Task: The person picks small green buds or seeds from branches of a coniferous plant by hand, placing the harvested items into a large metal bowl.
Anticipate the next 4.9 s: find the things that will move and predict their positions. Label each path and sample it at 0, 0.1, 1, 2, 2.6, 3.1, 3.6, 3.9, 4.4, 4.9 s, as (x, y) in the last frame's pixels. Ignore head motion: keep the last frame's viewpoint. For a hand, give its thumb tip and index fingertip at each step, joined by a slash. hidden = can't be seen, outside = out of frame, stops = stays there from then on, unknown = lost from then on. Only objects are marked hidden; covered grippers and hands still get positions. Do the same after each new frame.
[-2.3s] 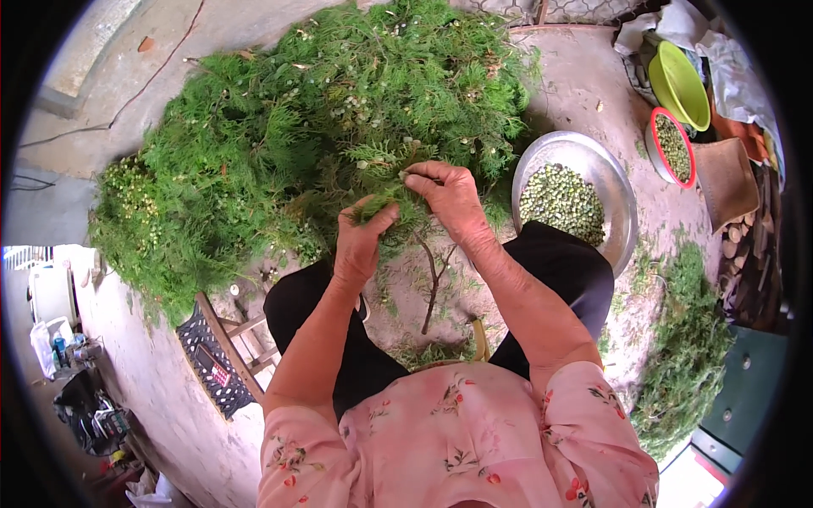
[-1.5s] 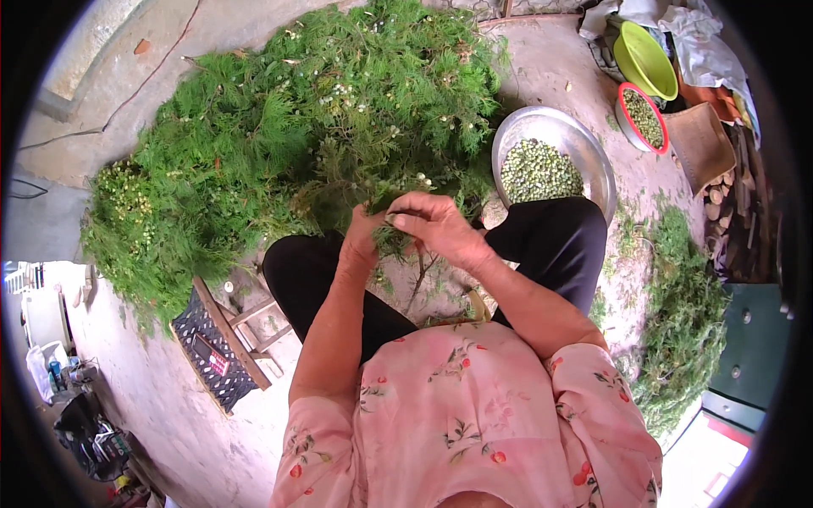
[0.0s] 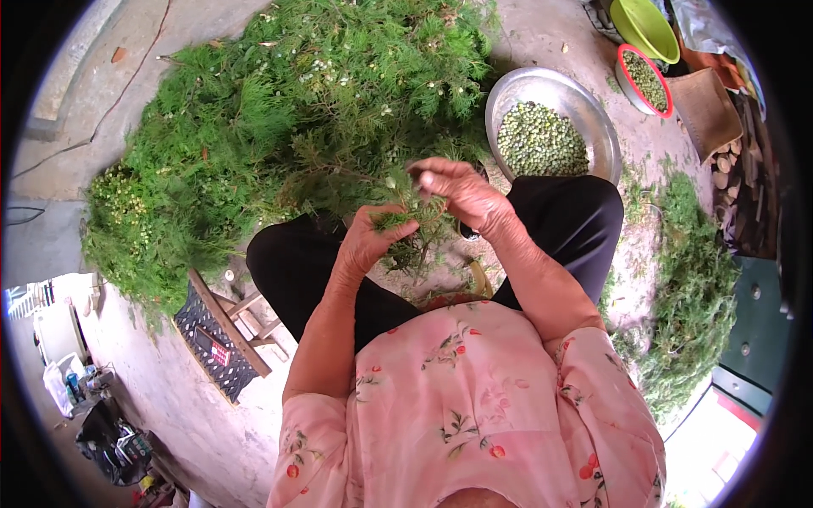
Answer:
forked conifer branch with green buds: (409, 232) (409, 234) (409, 230) (395, 222) (383, 177) (384, 121) (358, 157) (347, 166) (360, 176) (360, 187)
left hand: (422, 226)/(406, 211) (420, 228)/(407, 214) (422, 216)/(418, 211) (390, 211)/(389, 209) (323, 174)/(337, 167) (339, 171)/(296, 150) (275, 185)/(280, 173) (286, 174)/(266, 165) (314, 165)/(303, 152) (346, 158)/(340, 154)
right hand: (424, 176)/(412, 170) (411, 189)/(398, 185) (425, 187)/(421, 178) (501, 110)/(498, 110) (474, 182)/(481, 170) (459, 178)/(460, 189) (473, 173)/(481, 189) (462, 197)/(477, 214) (458, 227)/(464, 234) (369, 145)/(371, 126)

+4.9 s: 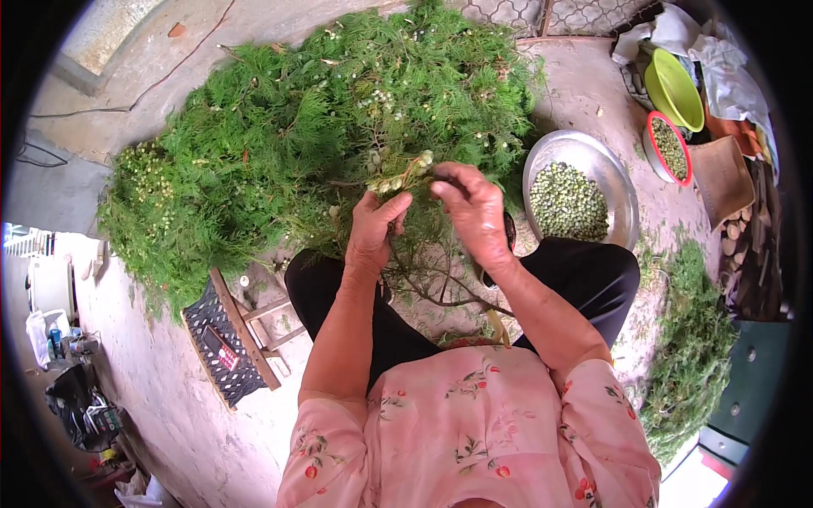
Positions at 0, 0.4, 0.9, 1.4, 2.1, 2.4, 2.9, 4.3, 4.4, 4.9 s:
forked conifer branch with green buds: (417, 226) (410, 230) (417, 235) (421, 244) (430, 255) (429, 256) (433, 259) (430, 256) (430, 256) (443, 254)
left hand: (407, 196)/(399, 190) (406, 194)/(403, 199) (395, 206)/(399, 210) (416, 213)/(416, 206) (434, 228)/(434, 221) (423, 228)/(426, 222) (434, 230)/(436, 223) (429, 227)/(429, 222) (431, 229)/(429, 226) (434, 229)/(437, 223)
right hand: (435, 189)/(439, 171) (426, 194)/(432, 185) (465, 170)/(460, 164) (439, 196)/(442, 186) (458, 180)/(456, 184) (475, 182)/(468, 185) (452, 205)/(449, 203) (448, 215)/(447, 202) (471, 203)/(470, 193) (549, 174)/(543, 161)

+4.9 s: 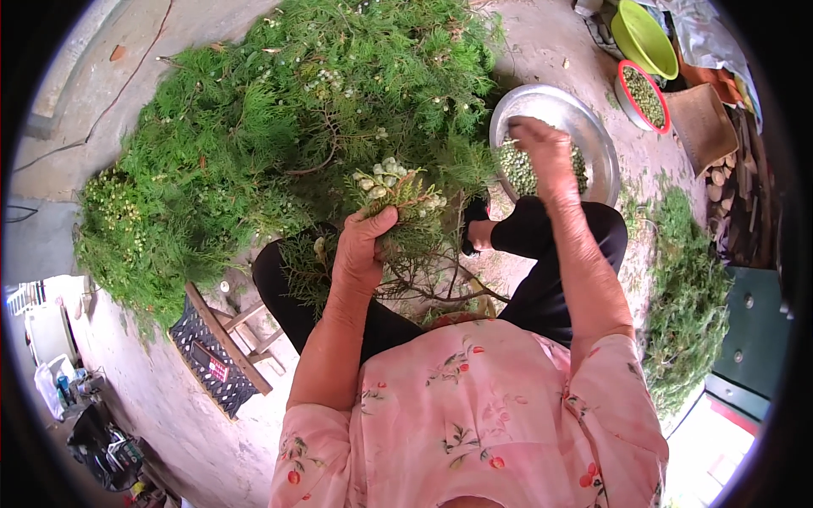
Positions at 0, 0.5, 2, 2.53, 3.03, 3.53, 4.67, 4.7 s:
left hand: (392, 209)/(397, 201) (396, 206)/(402, 200) (378, 200)/(388, 206) (389, 206)/(397, 212) (381, 210)/(388, 213) (382, 208)/(391, 211) (410, 211)/(410, 201) (411, 211)/(411, 201)
right hand: (516, 132)/(507, 119) (427, 213)/(415, 191) (464, 169)/(455, 161) (435, 191)/(433, 188) (436, 184)/(422, 193) (520, 142)/(519, 141) (430, 206)/(436, 186) (430, 206)/(437, 186)

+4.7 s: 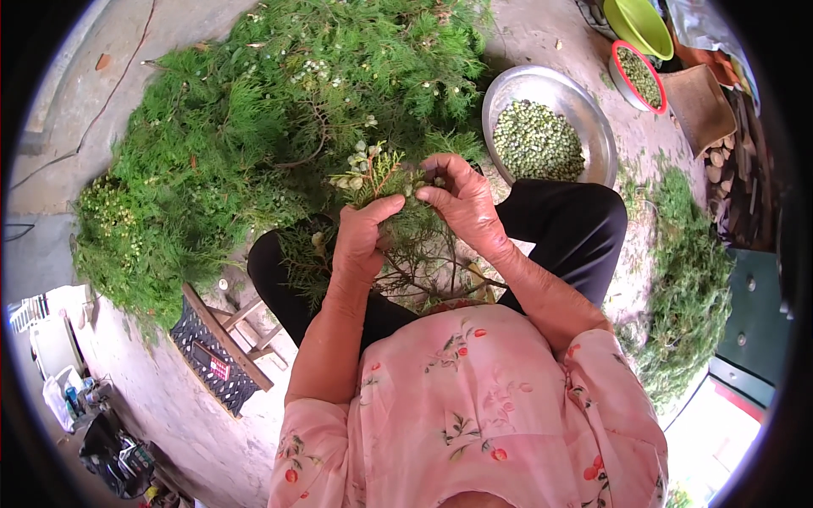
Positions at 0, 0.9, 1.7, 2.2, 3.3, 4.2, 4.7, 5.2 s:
forked conifer branch with green buds: (401, 231) (399, 233) (398, 234) (402, 234) (398, 233) (409, 229) (406, 215) (391, 219)
left hand: (399, 198)/(399, 188) (406, 206)/(396, 194) (396, 204)/(394, 189) (408, 208)/(405, 190) (402, 200)/(395, 187) (389, 243)/(392, 225) (391, 218)/(402, 192) (390, 199)/(378, 176)
right hand: (419, 192)/(425, 172) (430, 191)/(424, 175) (420, 193)/(412, 174) (441, 167)/(439, 172) (420, 206)/(416, 195) (462, 149)/(456, 131) (438, 162)/(433, 149) (447, 136)/(420, 142)

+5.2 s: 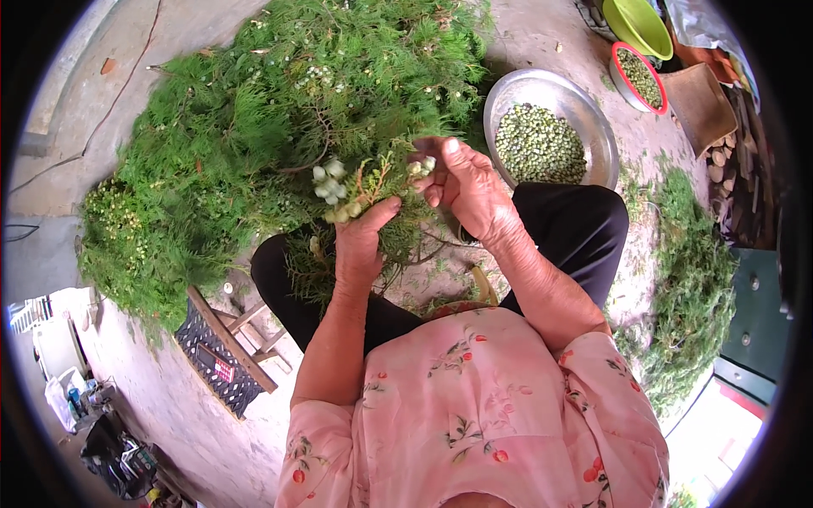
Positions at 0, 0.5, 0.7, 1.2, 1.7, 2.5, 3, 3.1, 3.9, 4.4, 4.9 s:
forked conifer branch with green buds: (394, 221) (396, 230) (397, 231) (400, 229) (407, 235) (412, 236) (418, 242) (417, 244) (418, 238) (420, 247) (423, 248)
left hand: (393, 202)/(382, 180) (396, 207)/(389, 185) (396, 210)/(386, 185) (401, 212)/(391, 186) (418, 222)/(411, 195) (429, 222)/(427, 205) (437, 227)/(430, 219) (437, 224)/(430, 215) (434, 214)/(433, 201) (442, 229)/(439, 213) (438, 231)/(438, 218)
right hand: (448, 139)/(421, 146) (406, 197)/(403, 189) (433, 184)/(426, 177) (429, 177)/(419, 186) (425, 190)/(431, 198) (586, 115)/(600, 105) (479, 164)/(478, 148) (448, 210)/(444, 184) (447, 202)/(443, 200) (437, 211)/(428, 200) (432, 216)/(439, 208)

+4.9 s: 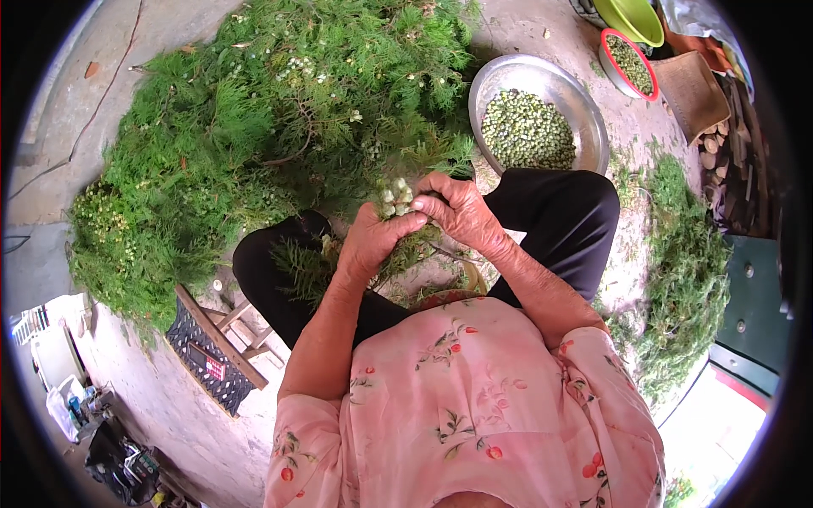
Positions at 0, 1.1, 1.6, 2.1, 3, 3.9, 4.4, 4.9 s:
forked conifer branch with green buds: (406, 236) (408, 236) (403, 237) (404, 233) (404, 253) (415, 250) (416, 248) (406, 225)
left hand: (421, 219)/(421, 205) (423, 219)/(420, 211) (412, 208)/(412, 201) (426, 209)/(417, 206) (439, 228)/(427, 227) (441, 241)/(435, 237) (440, 239)/(438, 233) (417, 196)/(418, 196)
right hand: (415, 204)/(422, 195) (424, 174)/(419, 183) (419, 190)/(418, 193) (560, 118)/(575, 105) (403, 223)/(407, 196) (417, 174)/(421, 190) (489, 129)/(487, 134) (559, 118)/(560, 111)

